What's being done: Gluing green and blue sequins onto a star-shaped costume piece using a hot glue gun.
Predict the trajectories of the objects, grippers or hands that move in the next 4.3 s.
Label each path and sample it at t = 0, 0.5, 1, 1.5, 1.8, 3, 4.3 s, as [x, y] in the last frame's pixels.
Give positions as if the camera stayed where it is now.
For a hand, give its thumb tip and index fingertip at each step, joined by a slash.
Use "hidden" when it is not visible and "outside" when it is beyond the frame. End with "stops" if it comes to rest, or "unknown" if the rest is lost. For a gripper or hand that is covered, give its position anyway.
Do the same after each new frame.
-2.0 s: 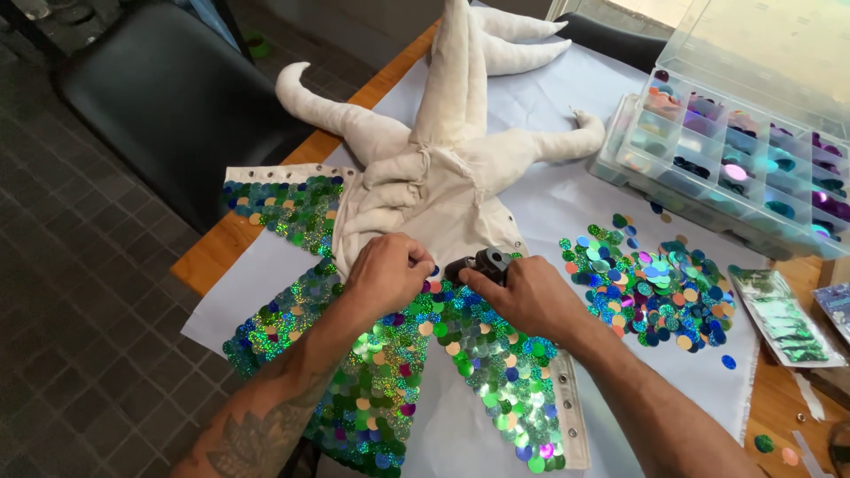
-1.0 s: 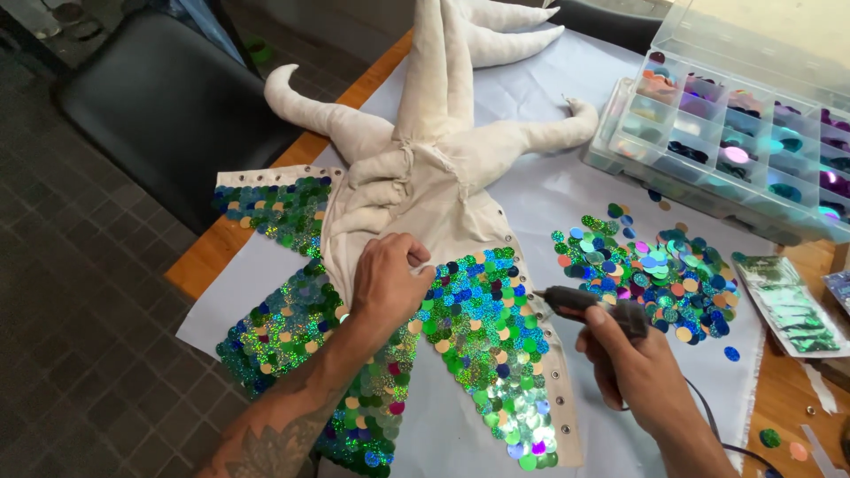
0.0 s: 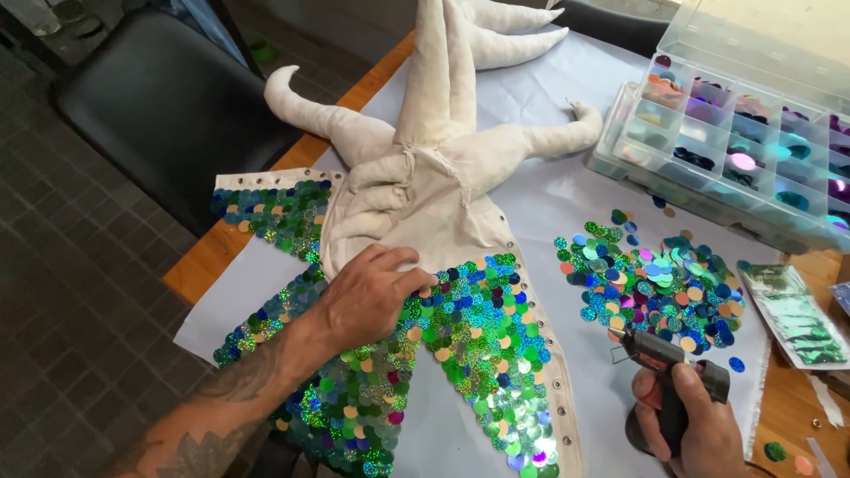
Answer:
black hot glue gun: [673, 372] [676, 369] [702, 371] [758, 369] [756, 371] [744, 366] [540, 277]
teal green sequin: hidden hidden hidden hidden hidden [598, 309] [432, 294]
left hand: [402, 295]/[428, 280] [395, 297]/[421, 275] [406, 288]/[430, 266] [596, 328]/[594, 315] [593, 330]/[590, 317] [592, 306]/[596, 293] [423, 302]/[433, 289]
right hand: [684, 367]/[643, 380] [688, 368]/[642, 381] [727, 367]/[669, 379] [789, 374]/[720, 372] [783, 374]/[713, 378] [769, 370]/[708, 371] [528, 276]/[514, 298]

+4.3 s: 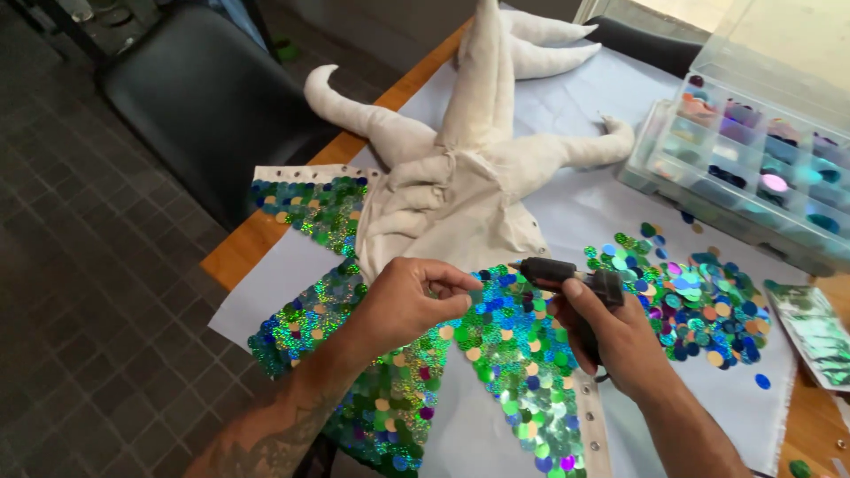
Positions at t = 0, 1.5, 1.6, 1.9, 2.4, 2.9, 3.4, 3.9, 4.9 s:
black hot glue gun: [584, 284] [505, 268] [508, 269] [550, 286] [617, 329] [693, 379] [691, 385] [694, 389] [691, 395]
teal green sequin: [475, 295] [447, 275] [448, 276] hidden hidden hidden hidden hidden hidden
left hand: [468, 302]/[476, 290] [442, 268]/[444, 262] [444, 268]/[444, 264] [452, 276]/[451, 274] [455, 276]/[449, 270] [431, 281]/[450, 275] [436, 309]/[457, 282] [428, 296]/[452, 274] [434, 314]/[440, 260]
right hand: [574, 282]/[555, 304] [480, 278]/[512, 296] [485, 277]/[516, 300] [532, 287]/[548, 326] [606, 327]/[597, 361] [709, 380]/[667, 386] [709, 388]/[666, 398] [716, 396]/[666, 383] [706, 397]/[658, 383]

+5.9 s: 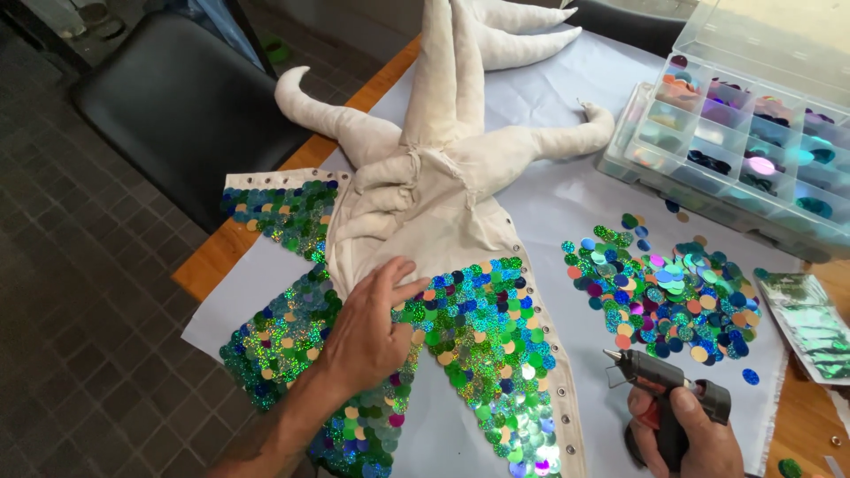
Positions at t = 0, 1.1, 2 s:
left hand: [399, 321]/[401, 261] [408, 317]/[396, 257] [363, 267]/[367, 235]
right hand: [686, 391]/[640, 387] [681, 389]/[640, 390] [624, 402]/[629, 370]

